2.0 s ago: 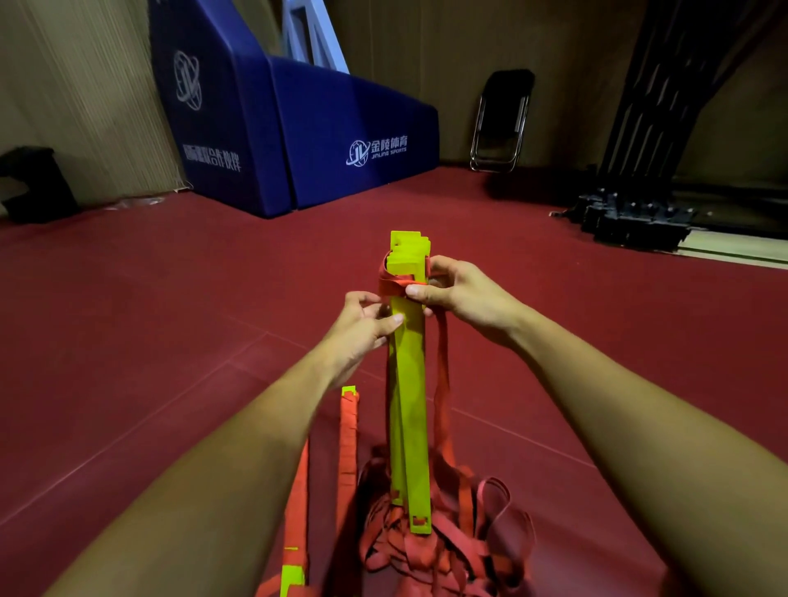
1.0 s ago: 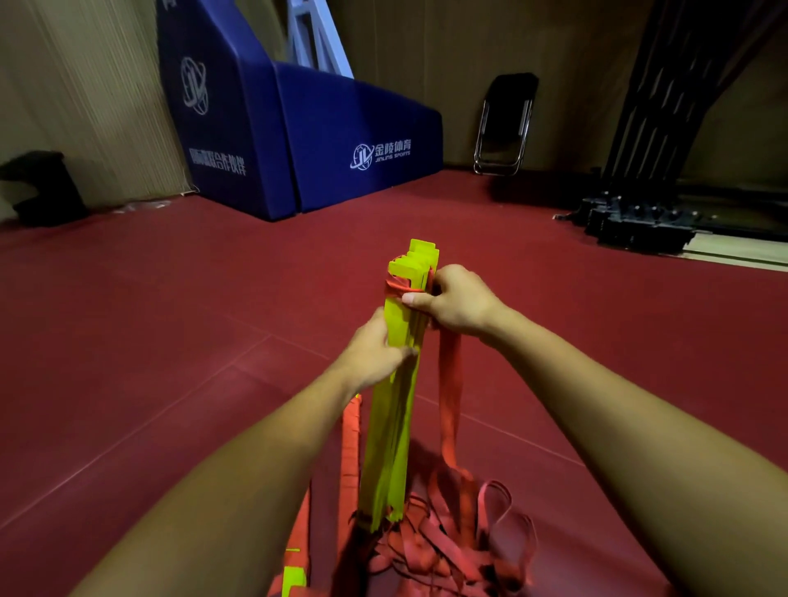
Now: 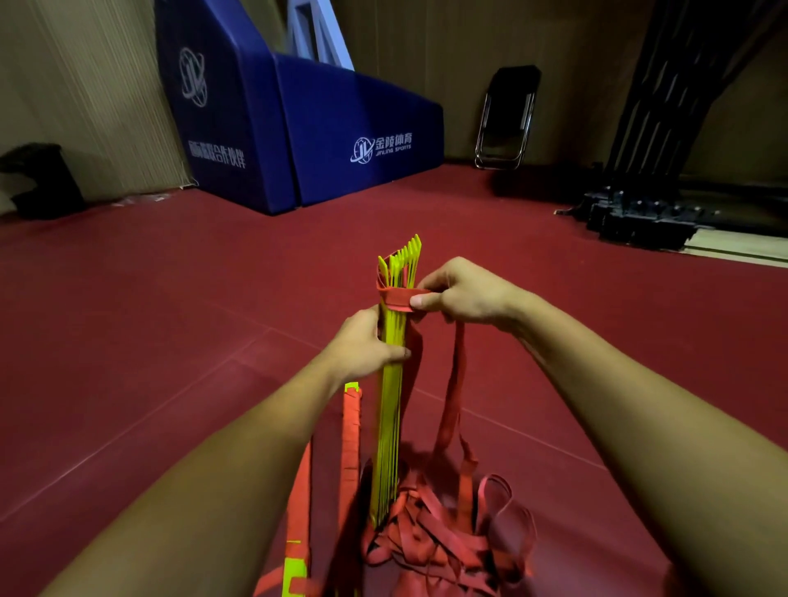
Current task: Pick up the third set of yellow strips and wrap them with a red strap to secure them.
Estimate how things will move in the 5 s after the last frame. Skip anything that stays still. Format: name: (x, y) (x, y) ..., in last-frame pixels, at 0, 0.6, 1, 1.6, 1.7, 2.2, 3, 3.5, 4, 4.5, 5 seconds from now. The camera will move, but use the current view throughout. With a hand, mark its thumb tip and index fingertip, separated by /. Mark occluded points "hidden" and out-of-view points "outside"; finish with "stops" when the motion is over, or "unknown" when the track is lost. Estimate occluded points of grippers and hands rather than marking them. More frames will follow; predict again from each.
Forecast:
bundle of yellow strips: (392, 375) (388, 378) (387, 376) (396, 367) (397, 366) (404, 371) (407, 368) (402, 346) (409, 349) (393, 351) (405, 355)
long red strap: (452, 443) (460, 443) (460, 441) (457, 439) (457, 439) (454, 443) (469, 437) (455, 433) (452, 433) (461, 427) (452, 432)
left hand: (407, 356)/(403, 326) (399, 355)/(416, 325) (393, 353)/(404, 326) (409, 338)/(405, 292) (411, 333)/(399, 292) (425, 326)/(407, 306) (401, 316)/(421, 301) (363, 306)/(375, 292) (417, 325)/(411, 295) (397, 325)/(405, 293) (416, 334)/(410, 297)
right hand: (412, 301)/(415, 315) (415, 296)/(420, 306) (414, 299)/(423, 302) (413, 293)/(429, 308) (409, 293)/(425, 311) (411, 284)/(420, 302) (434, 293)/(434, 307) (410, 287)/(421, 300) (402, 268)/(416, 285) (413, 272)/(434, 281) (400, 278)/(419, 281)

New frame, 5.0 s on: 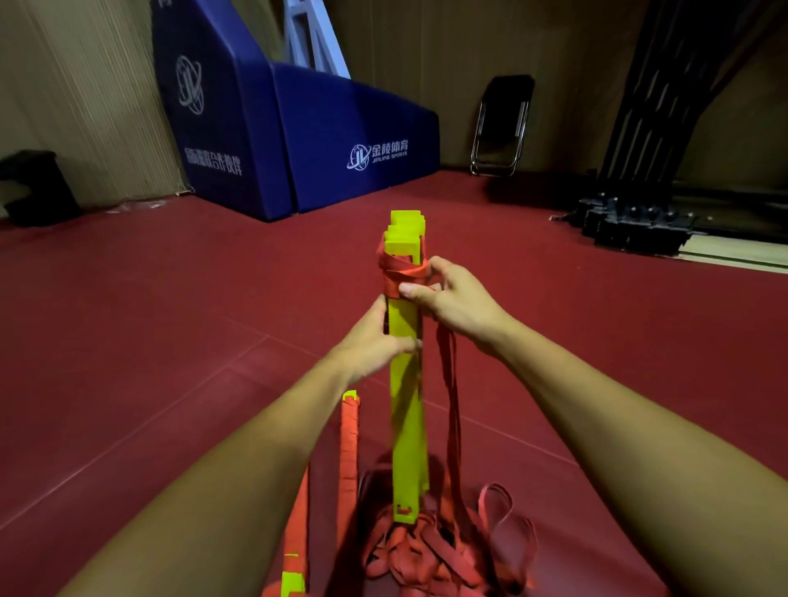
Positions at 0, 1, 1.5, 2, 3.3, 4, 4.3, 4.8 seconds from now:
bundle of yellow strips: (405, 366) (402, 379) (400, 366) (412, 367) (407, 351) (413, 362) (398, 348) (403, 355)
left hand: (416, 344)/(410, 307) (415, 348)/(419, 322) (417, 344)/(418, 305) (429, 336)/(408, 326) (429, 338)/(398, 331) (427, 342)/(408, 311) (410, 343)/(422, 320) (434, 343)/(422, 320)
right hand: (400, 288)/(418, 291) (410, 294)/(411, 299) (406, 293)/(416, 305) (410, 281)/(433, 297) (402, 271)/(430, 289) (407, 278)/(439, 301) (423, 294)/(423, 306) (403, 285)/(419, 301)

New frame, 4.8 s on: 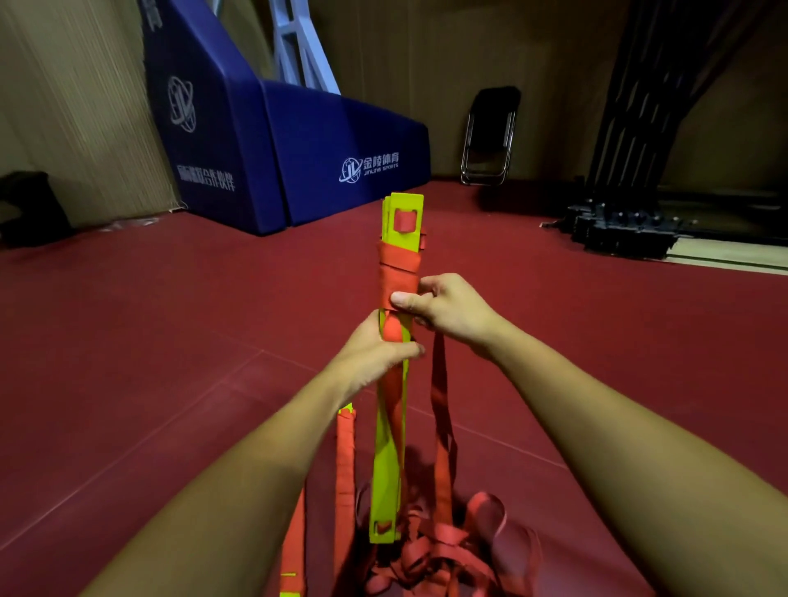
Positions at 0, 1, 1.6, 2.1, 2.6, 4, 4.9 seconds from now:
bundle of yellow strips: (393, 367) (397, 346) (400, 349) (405, 355) (395, 348) (402, 341) (387, 344)
long red strap: (445, 455) (445, 452) (450, 454) (453, 455) (465, 450) (455, 455) (448, 448)
left hand: (423, 354)/(411, 331) (410, 354)/(389, 324) (419, 365)/(391, 325) (425, 360)/(398, 331) (404, 366)/(412, 336) (419, 359)/(414, 326) (403, 352)/(399, 336)
right hand: (391, 298)/(407, 313) (386, 299)/(405, 297) (385, 293)/(417, 296) (393, 278)/(431, 294) (405, 294)/(424, 305) (408, 304)/(418, 299) (419, 318)/(438, 312)

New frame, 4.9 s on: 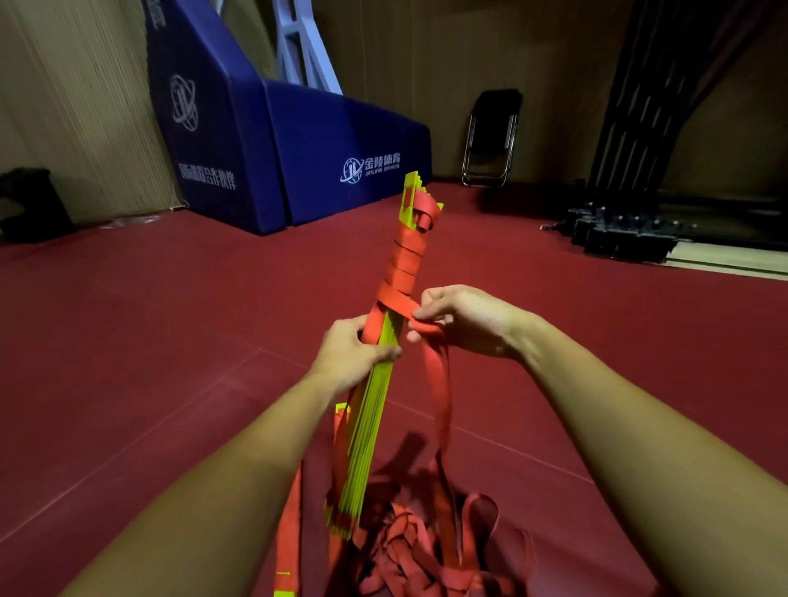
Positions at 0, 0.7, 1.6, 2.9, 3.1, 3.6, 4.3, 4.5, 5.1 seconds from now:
long red strap: (442, 449) (453, 453) (450, 452) (448, 445) (445, 442) (440, 433) (449, 443) (446, 446) (441, 446)
left hand: (399, 353)/(395, 336) (398, 345)/(390, 339) (407, 350)/(395, 311) (406, 344)/(391, 341) (400, 345)/(393, 333) (392, 350)/(396, 340) (412, 350)/(415, 325) (407, 351)/(409, 331) (418, 350)/(407, 321)
right hand: (414, 319)/(434, 313) (403, 296)/(416, 293) (416, 308)/(415, 309) (395, 285)/(424, 307) (399, 296)/(421, 294) (411, 306)/(391, 320) (402, 292)/(413, 315) (402, 298)/(412, 315) (398, 297)/(404, 314)

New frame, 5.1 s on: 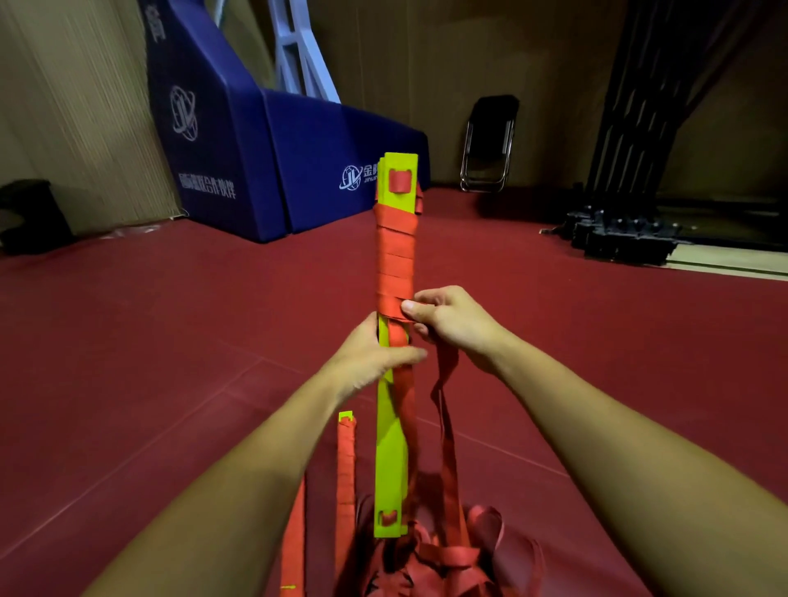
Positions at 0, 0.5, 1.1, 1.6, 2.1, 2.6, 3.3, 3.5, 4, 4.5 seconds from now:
bundle of yellow strips: (393, 345) (392, 345) (394, 339) (396, 343) (393, 347) (396, 346) (403, 351) (408, 350) (412, 384) (394, 374)
long red strap: (448, 455) (450, 457) (461, 460) (449, 454) (447, 465) (446, 461) (444, 473) (450, 473) (453, 478) (448, 483)
left hand: (423, 358)/(411, 329) (407, 361)/(389, 337) (406, 365)/(391, 340) (403, 362)/(400, 331) (397, 361)/(404, 329) (407, 371)/(408, 351) (422, 363)/(399, 366) (425, 365)/(406, 375) (439, 395)/(418, 381) (401, 407)/(411, 378)
right hand: (402, 305)/(409, 322) (415, 293)/(423, 307) (423, 314)/(431, 315) (409, 302)/(418, 309) (412, 317)/(407, 320) (396, 310)/(417, 312) (394, 305)/(426, 323) (408, 315)/(438, 345) (410, 332)/(440, 359) (407, 347)/(422, 368)

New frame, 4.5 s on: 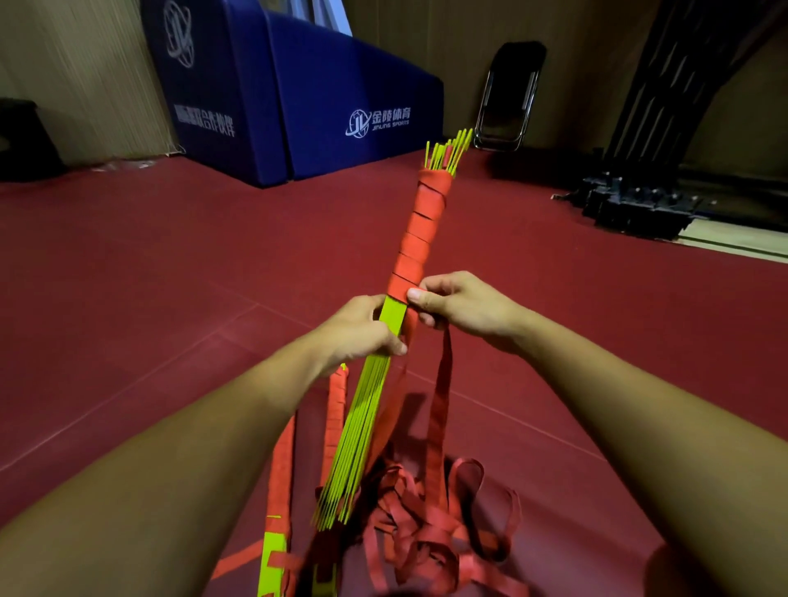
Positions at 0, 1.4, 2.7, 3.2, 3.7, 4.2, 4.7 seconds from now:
bundle of yellow strips: (390, 320) (401, 299) (402, 292) (406, 286) (412, 280) (400, 283) (396, 292)
long red strap: (437, 431) (440, 430) (443, 424) (452, 427) (453, 425) (445, 422) (447, 423)
left hand: (395, 354)/(408, 326) (413, 332)/(396, 315) (409, 323)/(400, 313) (407, 320)/(406, 299) (414, 323)/(409, 310) (408, 333)/(402, 296) (385, 342)/(402, 309)
right hand: (405, 292)/(420, 315) (396, 267)/(429, 299) (395, 268)/(421, 289) (403, 265)/(413, 272) (396, 253)/(424, 271) (402, 264)/(407, 283) (403, 281)/(419, 293)

